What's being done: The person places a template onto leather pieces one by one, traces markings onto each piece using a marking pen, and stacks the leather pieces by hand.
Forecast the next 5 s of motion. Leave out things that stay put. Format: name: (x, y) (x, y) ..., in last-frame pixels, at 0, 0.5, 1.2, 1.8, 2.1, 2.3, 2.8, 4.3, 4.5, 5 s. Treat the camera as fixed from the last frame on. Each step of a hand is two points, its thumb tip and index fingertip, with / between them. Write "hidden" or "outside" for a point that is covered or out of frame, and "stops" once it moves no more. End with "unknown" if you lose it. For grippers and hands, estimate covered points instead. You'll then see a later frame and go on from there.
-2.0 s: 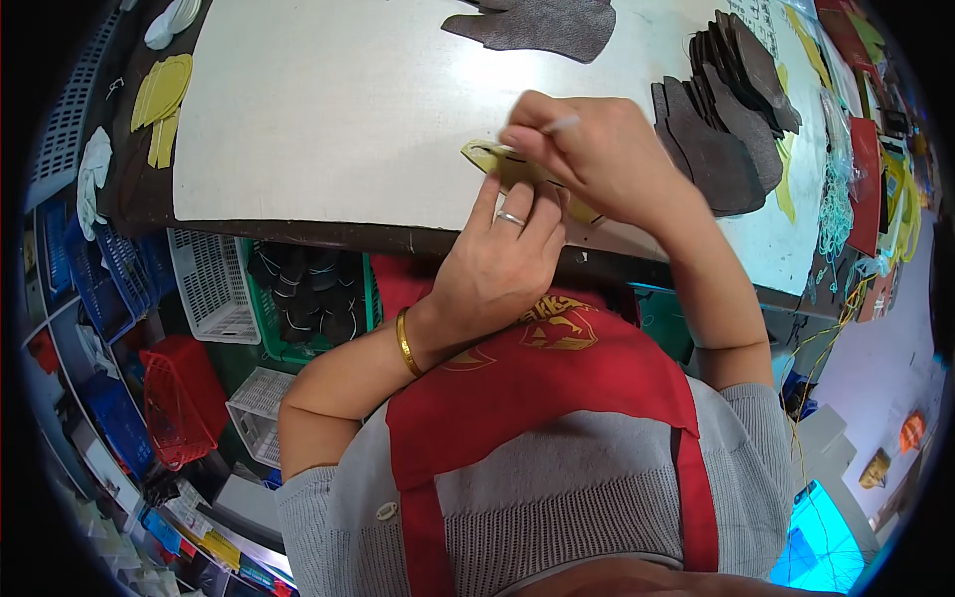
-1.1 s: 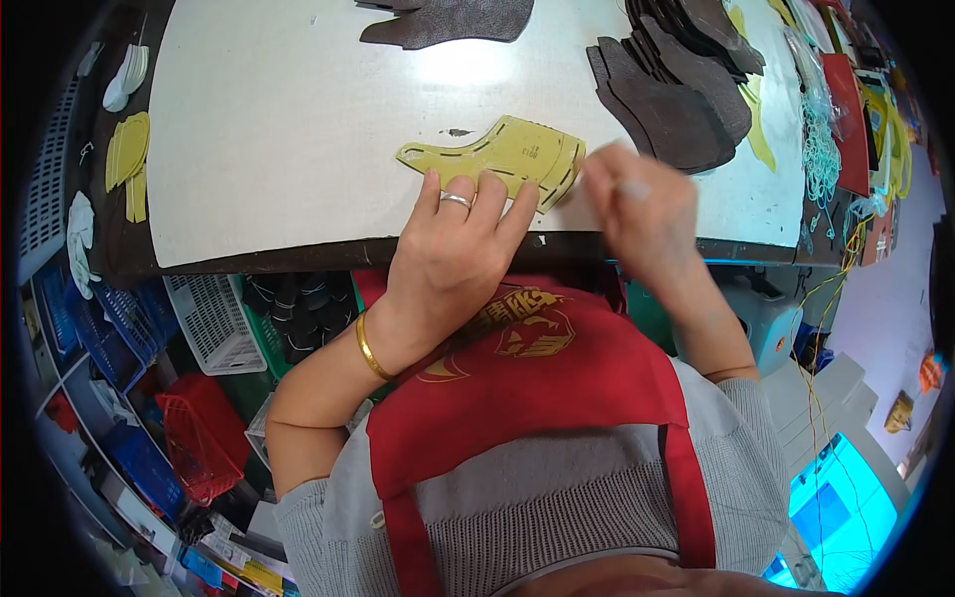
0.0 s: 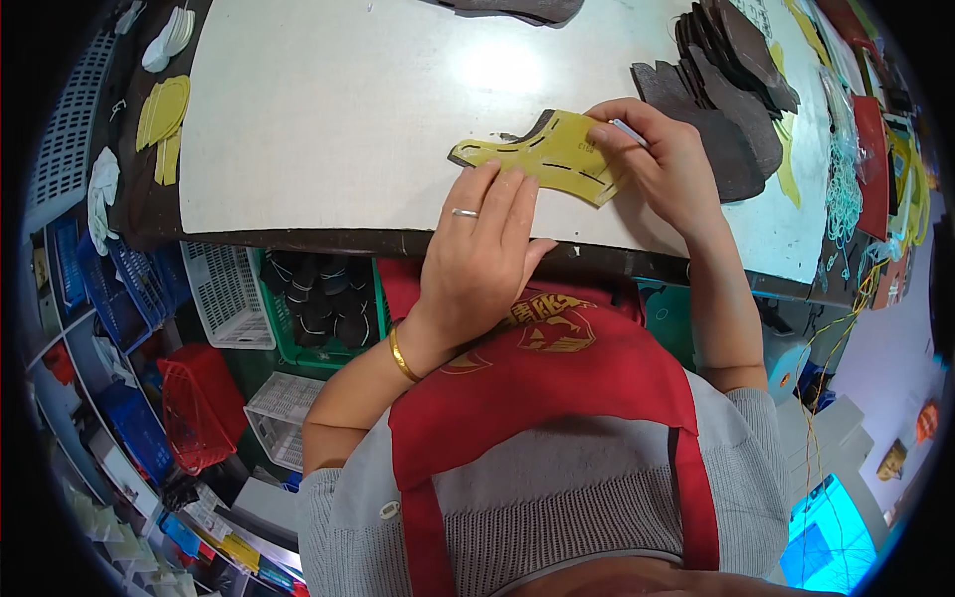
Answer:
white marking pen: (627, 133) (624, 107) (651, 111) (586, 82) (543, 148) (630, 94) (694, 138) (630, 126) (613, 148) (636, 157)
dark brown leather piece: (540, 127) hidden hidden hidden hidden hidden hidden (718, 143) stops
dark brown leather piece: (519, 7) (519, 7) (519, 7) (519, 7) (519, 7) (519, 7) (519, 7) (555, 201) hidden hidden
left hand: (539, 246)/(534, 184) (524, 215)/(528, 170) (551, 228)/(555, 179) (557, 233)/(566, 187) (556, 232)/(569, 185) (554, 229)/(564, 183) (555, 219)/(570, 182) (527, 237)/(525, 186) (526, 234)/(521, 184) (510, 212)/(537, 180)
right hand: (597, 129)/(593, 117) (597, 113)/(603, 103) (590, 108)/(593, 102) (511, 113)/(532, 106) (512, 136)/(532, 121) (566, 104)/(585, 98) (635, 130)/(657, 145) (595, 131)/(594, 124) (586, 144)/(588, 135) (606, 161)/(614, 150)

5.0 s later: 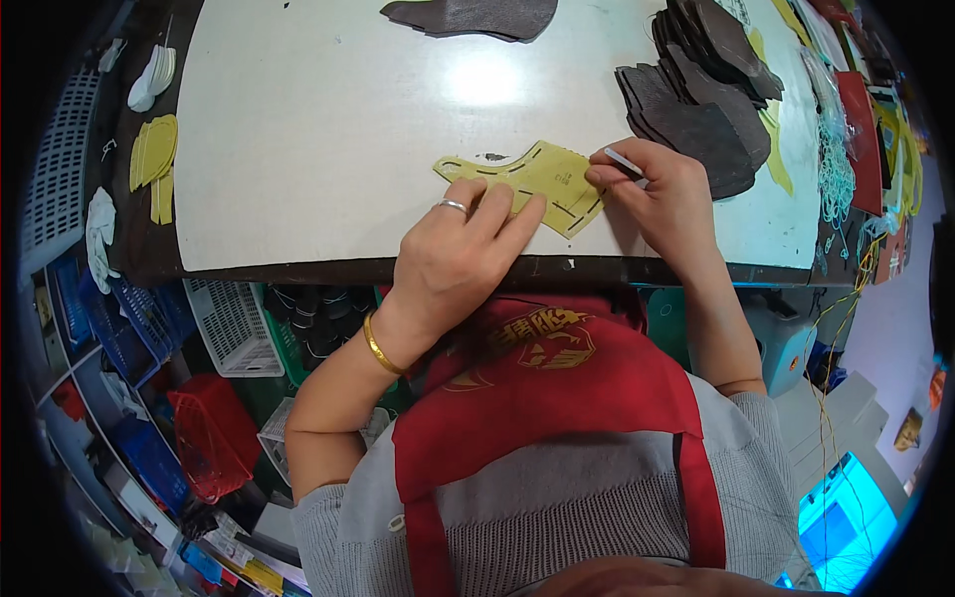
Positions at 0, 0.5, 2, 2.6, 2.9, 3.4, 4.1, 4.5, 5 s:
yellow slotted template: (537, 179) (534, 177) (534, 177) (689, 138) (534, 179) (530, 180) (499, 184) stops
white marking pen: (622, 163) (605, 127) (616, 112) (771, 193) (615, 148) (615, 133) (668, 119) (504, 131) (594, 196)
dark brown leather piece: (483, 15) (483, 15) (483, 15) (541, 148) (541, 215) hidden hidden hidden hidden
left hand: (501, 229)/(526, 196) (525, 245)/(529, 200) (524, 227)/(547, 199) (506, 194)/(514, 156) (522, 255)/(521, 208) (507, 229)/(510, 191) (521, 244)/(534, 197) (528, 254)/(532, 210) (524, 237)/(528, 203)
right hand: (592, 170)/(599, 158) (545, 140)/(543, 129) (605, 127)/(597, 116) (740, 137)/(729, 123) (582, 146)/(578, 137) (584, 152)/(588, 135) (602, 122)/(603, 112) (466, 153)/(483, 145) (552, 199)/(574, 186)

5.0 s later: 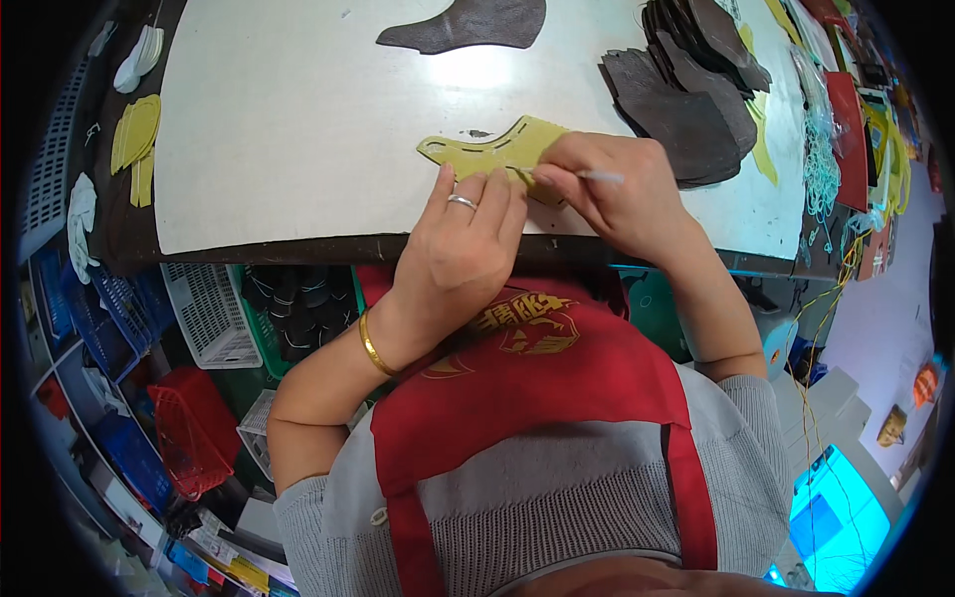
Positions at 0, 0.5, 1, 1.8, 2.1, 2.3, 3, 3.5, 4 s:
yellow slotted template: (507, 152) (507, 152) (633, 121) (509, 162) (510, 160) (516, 159) (468, 170) stops
white marking pen: (582, 175) (609, 221) (703, 133) (571, 134) (564, 131) (599, 115) (511, 116) (524, 115) (588, 144)
dark brown leather piece: hidden hidden (624, 143) (678, 125) stops
dark brown leather piece: (477, 22) (477, 22) (477, 22) (521, 194) hidden hidden hidden hidden hidden
left hand: (509, 217)/(514, 182) (513, 219)/(536, 179) (515, 146)/(520, 110) (511, 250)/(495, 189) (496, 221)/(492, 181) (486, 213)/(499, 179) (523, 236)/(527, 195) stops
right hand: (540, 176)/(561, 165) (578, 187)/(595, 191) (671, 131)/(666, 120) (545, 132)/(545, 119) (550, 131)/(552, 117) (568, 132)/(577, 122) (461, 132)/(470, 134) (454, 139)/(471, 126) (528, 148)/(554, 139)

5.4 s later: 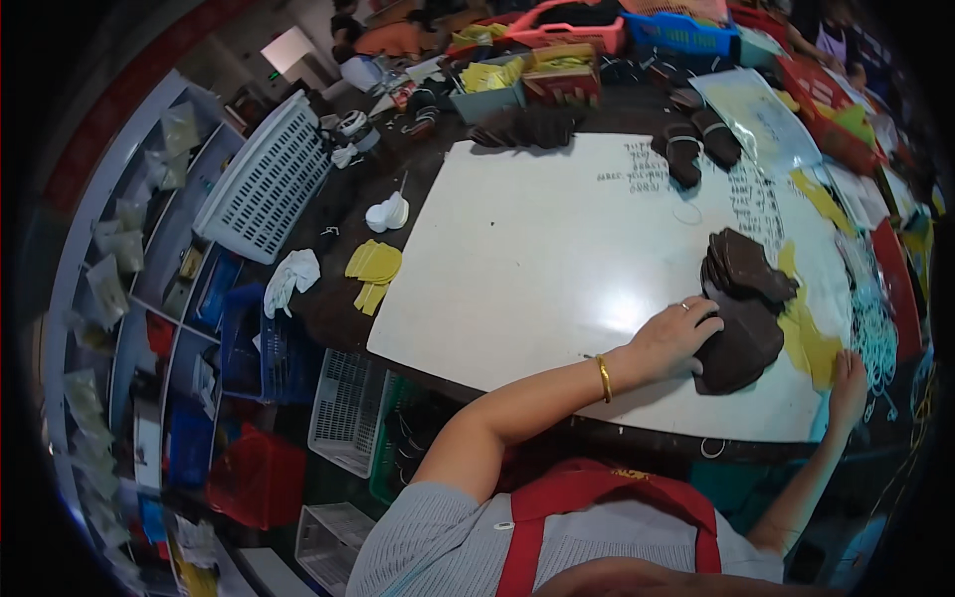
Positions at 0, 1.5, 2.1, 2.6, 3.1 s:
white marking pen: hidden (774, 283) hidden hidden (700, 306)
stack of dark leather pieces: (739, 343) (717, 374) (746, 369) (629, 311) (656, 281)
stack of dark leather pieces: (746, 269) (746, 269) (721, 286) (697, 288) (666, 289)
left hand: (693, 365)/(718, 323) (675, 397)/(693, 350) (716, 390)/(730, 336) (617, 326)/(598, 280) (665, 313)/(620, 252)
right hand: (848, 352)/(852, 349) (751, 293)/(753, 280) (728, 310)/(717, 278) (715, 311)/(727, 274) (673, 328)/(673, 304)

